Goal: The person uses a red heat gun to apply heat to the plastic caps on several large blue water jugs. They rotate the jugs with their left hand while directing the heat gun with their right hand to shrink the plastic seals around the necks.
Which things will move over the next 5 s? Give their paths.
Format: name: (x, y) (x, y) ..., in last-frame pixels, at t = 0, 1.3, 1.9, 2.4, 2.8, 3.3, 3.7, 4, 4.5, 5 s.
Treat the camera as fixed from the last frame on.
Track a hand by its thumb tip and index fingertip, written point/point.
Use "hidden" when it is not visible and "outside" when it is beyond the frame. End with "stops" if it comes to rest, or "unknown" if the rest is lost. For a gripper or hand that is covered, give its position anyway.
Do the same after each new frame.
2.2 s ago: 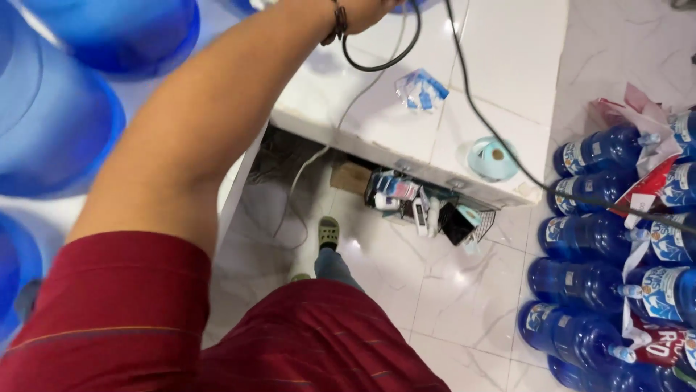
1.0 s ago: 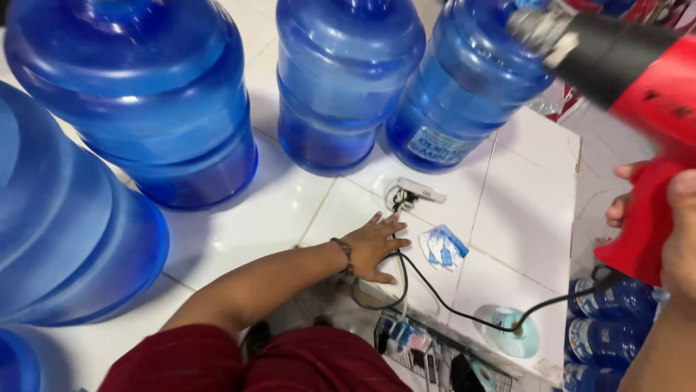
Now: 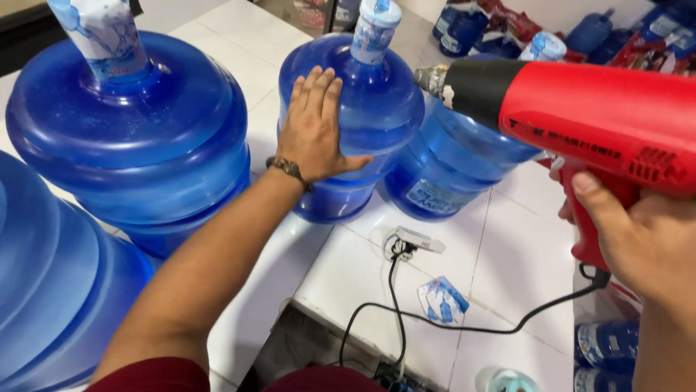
red and black heat gun: (593, 125) (630, 181) (592, 153) (534, 144) (531, 39) outside outside outside (452, 4) (443, 85)
large blue water jug: (348, 125) (347, 136) (348, 134) (338, 158) stops
large blue water jug: (136, 136) (136, 136) (136, 136) (136, 136) (151, 175) (153, 175) (154, 176) (157, 176) (154, 174) (162, 171)
left hand: (372, 159)/(337, 78) (320, 53)/(311, 39) (385, 160)/(352, 91) (117, 29)/outside (139, 48)/(94, 25) (143, 63)/(113, 55) (148, 66)/(118, 59) (149, 65)/(118, 57) (152, 68)/(119, 57) (134, 73)/(116, 48)
right hand: (585, 169)/(580, 157) (600, 231)/(586, 225) (616, 230)/(587, 217) (555, 215)/(531, 202) (560, 124)/(533, 115) (508, 2)/outside (491, 11)/outside (471, 18)/(455, 9) (474, 79)/(452, 59) (442, 148)/(433, 117)

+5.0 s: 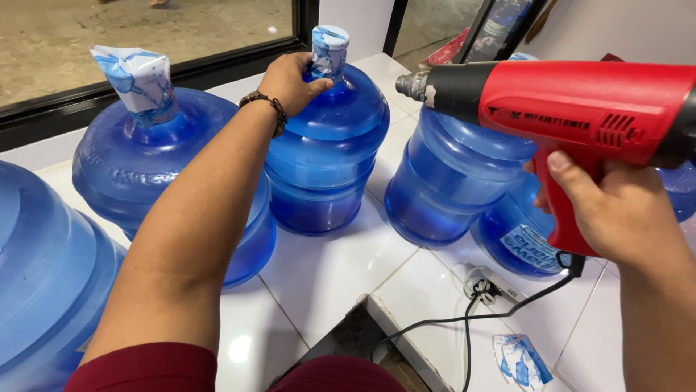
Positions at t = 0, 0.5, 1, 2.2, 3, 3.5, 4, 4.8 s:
red and black heat gun: (565, 107) (558, 87) (562, 69) (552, 93) (526, 83) (520, 103) (526, 106) (569, 69)
large blue water jug: (324, 147) (324, 148) (324, 145) (338, 129) (329, 132) (330, 133) (330, 139) (331, 142)
left hand: (333, 81)/(325, 66) (325, 88)/(324, 65) (341, 130)/(311, 71) (353, 157)/(321, 81) (341, 170)/(301, 88) (372, 158)/(323, 102) (338, 173)/(302, 86) (348, 172)/(324, 101)
right hand: (555, 152)/(551, 134) (540, 134)/(531, 131) (544, 114)/(534, 117) (536, 130)/(531, 123) (518, 122)/(517, 101) (516, 141)/(511, 139) (519, 149)/(513, 140) (573, 118)/(564, 109)

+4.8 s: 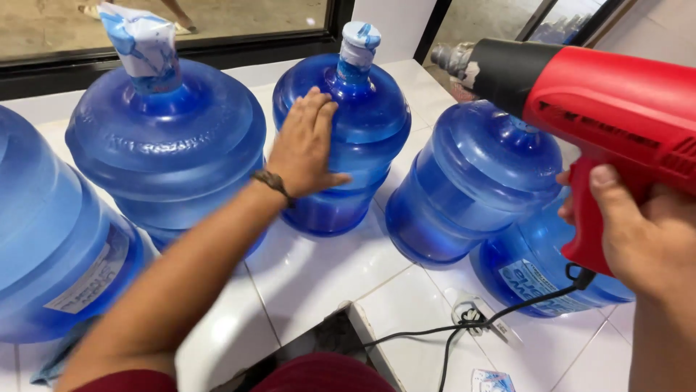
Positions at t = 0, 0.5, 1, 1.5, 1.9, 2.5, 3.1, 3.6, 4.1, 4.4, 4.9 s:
red and black heat gun: (604, 109) (590, 122) (579, 134) (579, 148) (582, 145) (584, 135) (583, 159) (566, 149) (556, 144) (583, 156) (585, 168)
large blue water jug: (337, 144) (335, 141) (344, 129) (343, 130) (342, 137) (339, 142) (341, 140) (345, 140) (344, 143) (342, 138) (345, 147)
left hand: (351, 177)/(338, 100) (349, 183)/(326, 98) (379, 144)/(350, 133) (352, 171)/(327, 84) (374, 172)/(334, 102) (356, 177)/(316, 96) (352, 177)/(330, 103) (361, 175)/(322, 98) (348, 182)/(317, 97) (361, 180)/(324, 97) (337, 157)/(321, 116)
right hand: (598, 163)/(591, 151) (576, 176)/(568, 167) (561, 175)/(541, 186) (565, 190)/(557, 181) (577, 189)/(568, 172) (584, 193)/(571, 178) (575, 201)/(565, 198) (551, 188)/(540, 181) (541, 183)/(526, 182) (562, 199)/(555, 190) (561, 212)/(552, 211)

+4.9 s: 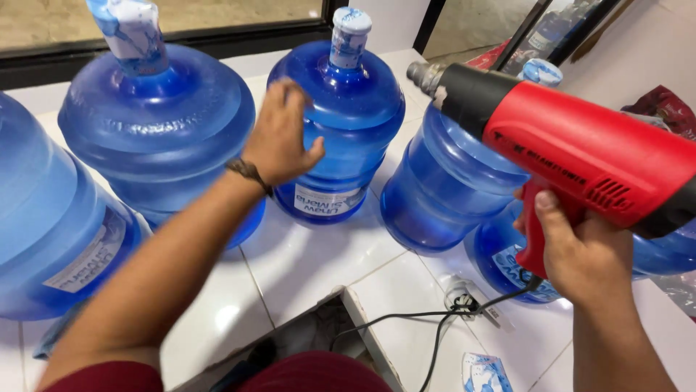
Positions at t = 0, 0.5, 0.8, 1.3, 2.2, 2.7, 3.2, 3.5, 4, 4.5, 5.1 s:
red and black heat gun: (565, 147) (547, 165) (564, 154) (581, 162) (573, 170) (579, 197) (564, 179) (562, 171) (615, 188) (573, 211) (610, 194)
large blue water jug: (333, 131) (334, 128) (333, 131) (344, 121) (348, 125) (343, 135) (343, 131) (348, 129) (359, 129) (339, 135) (348, 127)
left hand: (325, 142)/(308, 99) (331, 172)/(304, 79) (369, 164)/(323, 105) (326, 155)/(315, 72) (318, 33)/(309, 26) (313, 63)/(297, 52) (343, 164)/(311, 83) (374, 155)/(330, 86) (359, 151)/(344, 65) (393, 152)/(366, 115) (335, 158)/(336, 66)
right hand: (541, 191)/(534, 192) (526, 203)/(515, 206) (539, 197)/(528, 194) (553, 205)/(539, 204) (542, 203)/(531, 203) (548, 234)/(543, 227) (538, 211)/(531, 203) (536, 204)/(532, 196) (568, 224)/(572, 207) (542, 241)/(540, 227) (565, 224)/(563, 212)

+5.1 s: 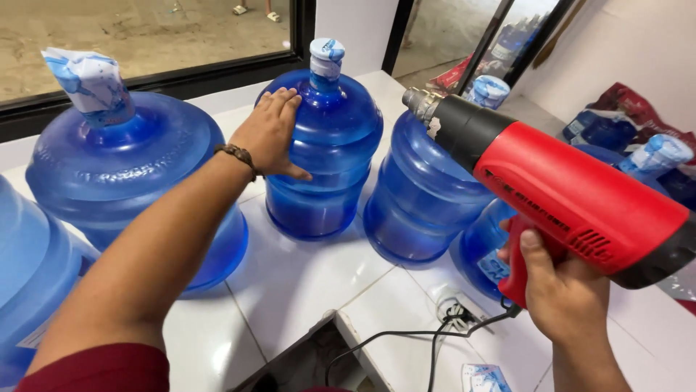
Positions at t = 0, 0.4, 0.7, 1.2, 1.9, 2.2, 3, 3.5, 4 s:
red and black heat gun: (560, 194) (542, 217) (516, 188) (488, 192) (503, 180) (513, 215) (510, 212) (518, 230) (499, 198)
left hand: (309, 183)/(299, 96) (346, 189)/(305, 129) (368, 166)/(350, 132) (320, 181)/(296, 102) (368, 167)/(340, 126) (322, 184)/(300, 103) (336, 176)/(317, 122) (343, 182)/(299, 117) (345, 183)/(336, 161)
right hand: (523, 227)/(522, 215) (513, 247)/(502, 241) (496, 223)/(487, 221) (481, 232)/(475, 225) (483, 219)/(473, 225) (490, 245)/(485, 242) (492, 247)/(487, 243) (488, 264)/(478, 260) (471, 239)/(465, 239)

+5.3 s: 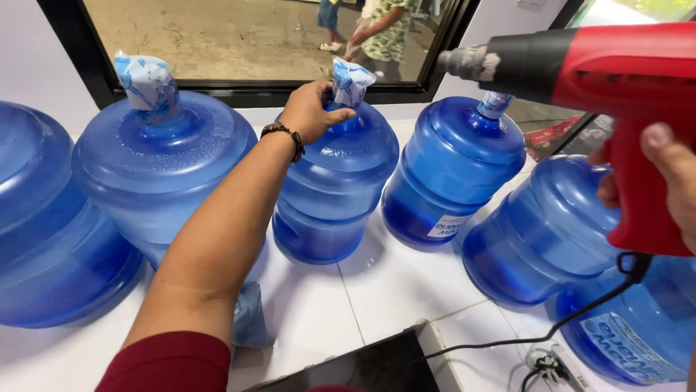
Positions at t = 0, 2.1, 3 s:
large blue water jug: (329, 180) (362, 179) (327, 176)
left hand: (356, 113)/(341, 96) (386, 150)/(393, 128) (344, 210)/(321, 142)

